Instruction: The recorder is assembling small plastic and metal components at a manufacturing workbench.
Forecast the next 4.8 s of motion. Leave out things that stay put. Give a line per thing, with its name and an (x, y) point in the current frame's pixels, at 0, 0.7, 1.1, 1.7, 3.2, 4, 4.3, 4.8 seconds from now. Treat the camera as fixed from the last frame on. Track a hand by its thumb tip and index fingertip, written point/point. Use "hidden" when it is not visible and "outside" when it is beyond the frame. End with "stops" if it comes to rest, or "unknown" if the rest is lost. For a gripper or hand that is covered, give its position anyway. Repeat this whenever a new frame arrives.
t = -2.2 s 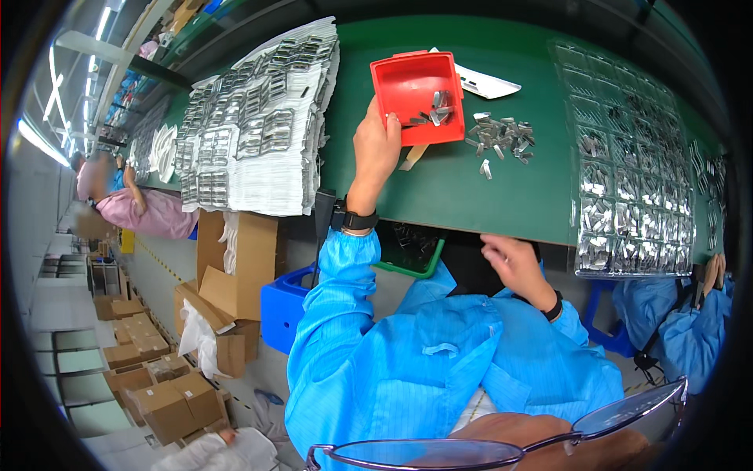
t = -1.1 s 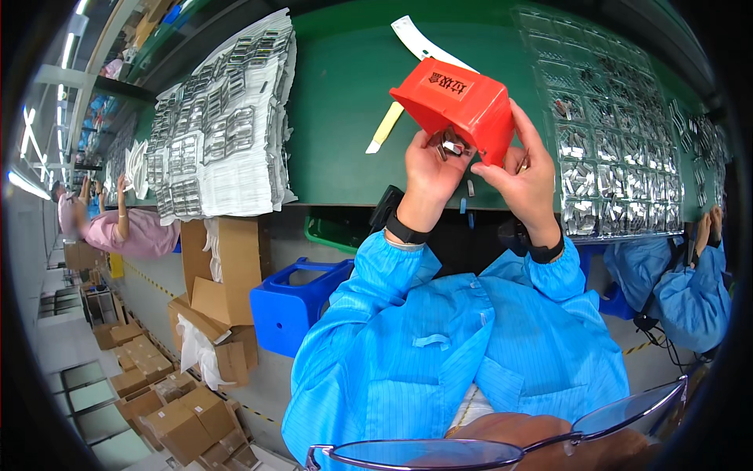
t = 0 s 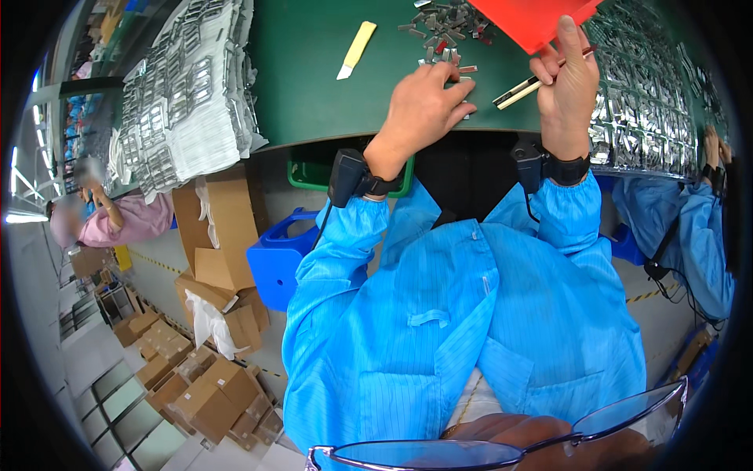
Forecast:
red plastic bin: (532, 16) (317, 7) stops
slim craft knife: (532, 84) (405, 15) hidden hidden (410, 277) (423, 288) (424, 295) (422, 288)
green plastic crate: (335, 171) (335, 171) (335, 171) (317, 172) (387, 118) stops
blue plastic stool with yellow sticker: hidden hidden hidden (468, 200) (470, 229) stops
left hand: (468, 106)/(471, 84) (428, 86)/(434, 76) (415, 157)/(420, 138) (359, 166)/(359, 156) (414, 268)/(414, 264) (432, 279)/(432, 275) (433, 282)/(433, 280) (428, 275)/(428, 274)
right hand: (566, 22)/(561, 12) outside (489, 164)/(483, 160) (493, 186)/(482, 180) (439, 139)/(442, 139) (454, 114)/(458, 109) (503, 87)/(507, 84) (499, 82)/(503, 79)

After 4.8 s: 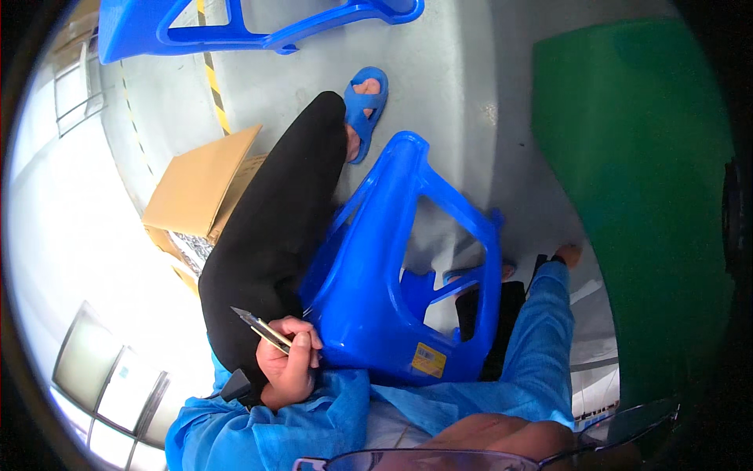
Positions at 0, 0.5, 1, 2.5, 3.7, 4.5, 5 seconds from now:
slim craft knife: (268, 333) (274, 329) (387, 353) hidden hidden outside outside
green plastic crate: (647, 188) (647, 188) (647, 188) (695, 94) hidden hidden hidden
left hand: (300, 335)/(303, 327) (303, 334)/(310, 329) (361, 353)/(372, 340) unknown
right hand: (571, 244)/(572, 248) (567, 233)/(575, 233) (531, 242)/(533, 244) unknown

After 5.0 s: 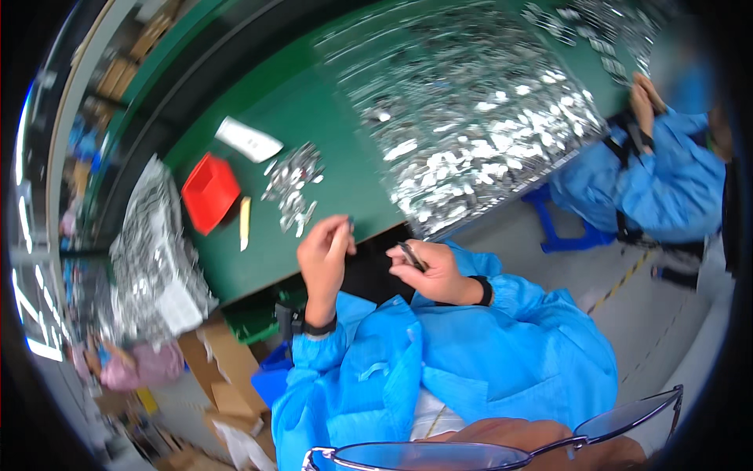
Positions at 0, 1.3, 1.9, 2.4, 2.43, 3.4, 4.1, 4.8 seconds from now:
slim craft knife: (412, 257) (382, 263) (377, 269) (365, 277) (364, 277) (319, 226) (327, 219) (330, 233)
small flat metal piece: (351, 225) (367, 260) (361, 268) (352, 275) (350, 276) hidden (313, 212) (313, 212)
left hand: (344, 229)/(343, 221) (356, 255)/(365, 256) (352, 264)/(363, 262) (343, 275)/(355, 271) (340, 277)/(353, 273) (309, 279)/(316, 279) (286, 237)/(306, 249) (306, 249)/(316, 253)
right hand: (394, 272)/(391, 255) (391, 265)/(366, 245) (392, 270)/(363, 257) (381, 278)/(350, 270) (381, 277)/(350, 270) (325, 227)/(313, 216) (319, 225)/(299, 188) (317, 247)/(297, 208)

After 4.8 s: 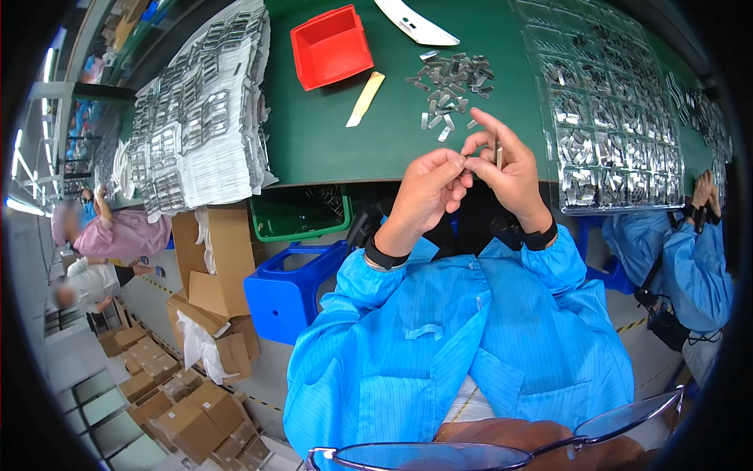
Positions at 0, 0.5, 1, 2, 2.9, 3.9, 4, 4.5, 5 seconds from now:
slim craft knife: (499, 154) (503, 149) (480, 177) (460, 155) (475, 216) (465, 190) (466, 192) (510, 156) (481, 162)
small flat metal piece: (464, 160) (467, 161) (469, 173) (438, 189) (445, 184) (458, 186) (459, 187) (449, 184) (445, 180)
left hand: (457, 156)/(463, 166) (459, 160)/(467, 167) (451, 164)/(461, 171) (429, 184)/(433, 181) (438, 185)/(448, 190) (446, 184)/(456, 192) (447, 184)/(456, 195) (443, 178)/(449, 196) (437, 176)/(445, 193)
right hand: (472, 160)/(474, 109) (486, 156)/(483, 119) (484, 182)/(467, 155) (469, 156)/(455, 130) (459, 207)/(451, 191) (469, 196)/(457, 171) (470, 196)/(457, 172) (482, 163)/(485, 136) (458, 161)/(462, 170)

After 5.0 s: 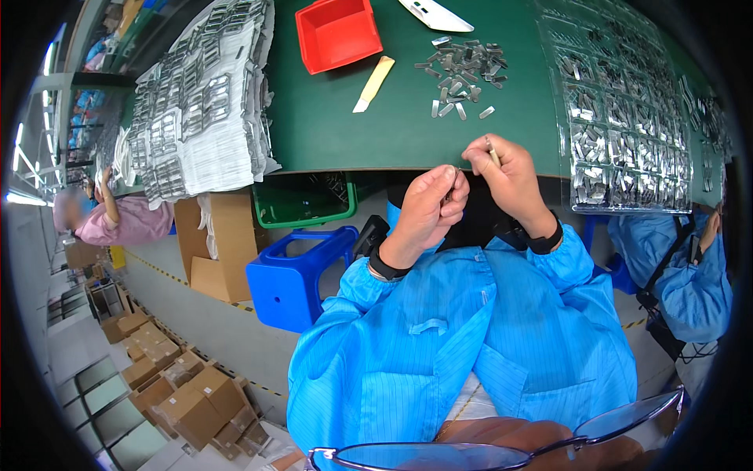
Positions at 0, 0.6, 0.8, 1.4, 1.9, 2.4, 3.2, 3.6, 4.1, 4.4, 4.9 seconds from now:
slim craft knife: (493, 154) (497, 157) (498, 155) (510, 182) (511, 188) (502, 193) (481, 185) (498, 165) (491, 146) (482, 154) (467, 166)
small flat metal piece: (486, 112) (487, 121) (487, 133) (483, 171) (483, 169) (478, 173) (466, 143) (466, 153) (465, 167) (456, 163) (459, 164)
left hand: (448, 166)/(455, 185) (446, 173)/(449, 170) (446, 174)/(453, 172) (467, 180)/(476, 180) (476, 176)/(484, 167) (471, 172)/(478, 170) (406, 160)/(413, 164) (439, 156)/(443, 147) (461, 169)/(465, 172) (448, 159)/(459, 170) (445, 159)/(456, 172)
right hand: (469, 152)/(473, 161) (505, 146)/(494, 130) (495, 148)/(490, 130) (491, 178)/(496, 169) (493, 175)/(495, 171) (485, 176)/(487, 172) (477, 169)/(474, 153) (484, 166)/(483, 147) (463, 153)/(464, 142) (474, 157)/(464, 132) (467, 173)/(454, 146)

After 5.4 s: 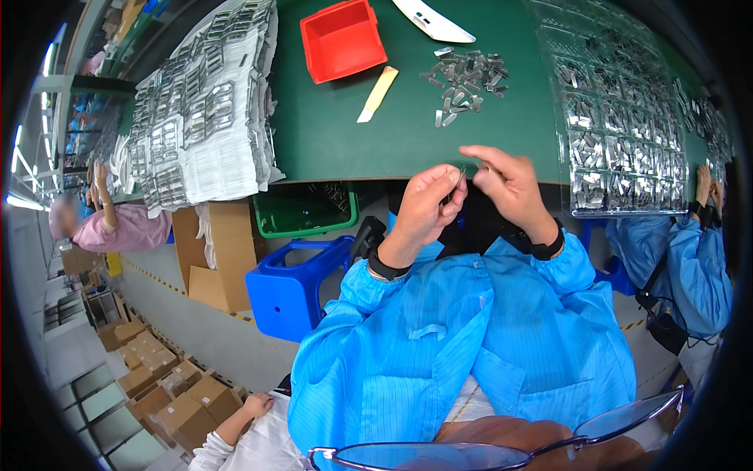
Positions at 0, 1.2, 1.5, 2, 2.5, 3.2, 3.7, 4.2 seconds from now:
slim craft knife: (489, 171) (486, 109) (490, 132) (494, 144) (482, 150) (466, 158) (494, 122) (496, 192)
small flat metal piece: hidden hidden (438, 160) (456, 150) (454, 149) (460, 158) (456, 170) hidden
left hand: (452, 171)/(459, 186) (436, 140)/(446, 140) (438, 134)/(450, 145) (446, 147)/(452, 160) (444, 151)/(452, 162) (445, 157)/(454, 168) (446, 170)/(444, 171) (428, 157)/(438, 156)
right hand: (474, 175)/(464, 159) (481, 110)/(487, 103) (473, 134)/(466, 109) (466, 147)/(461, 105) (471, 157)/(463, 121) (466, 161)/(451, 136) (496, 121)/(485, 100) (480, 182)/(478, 165)

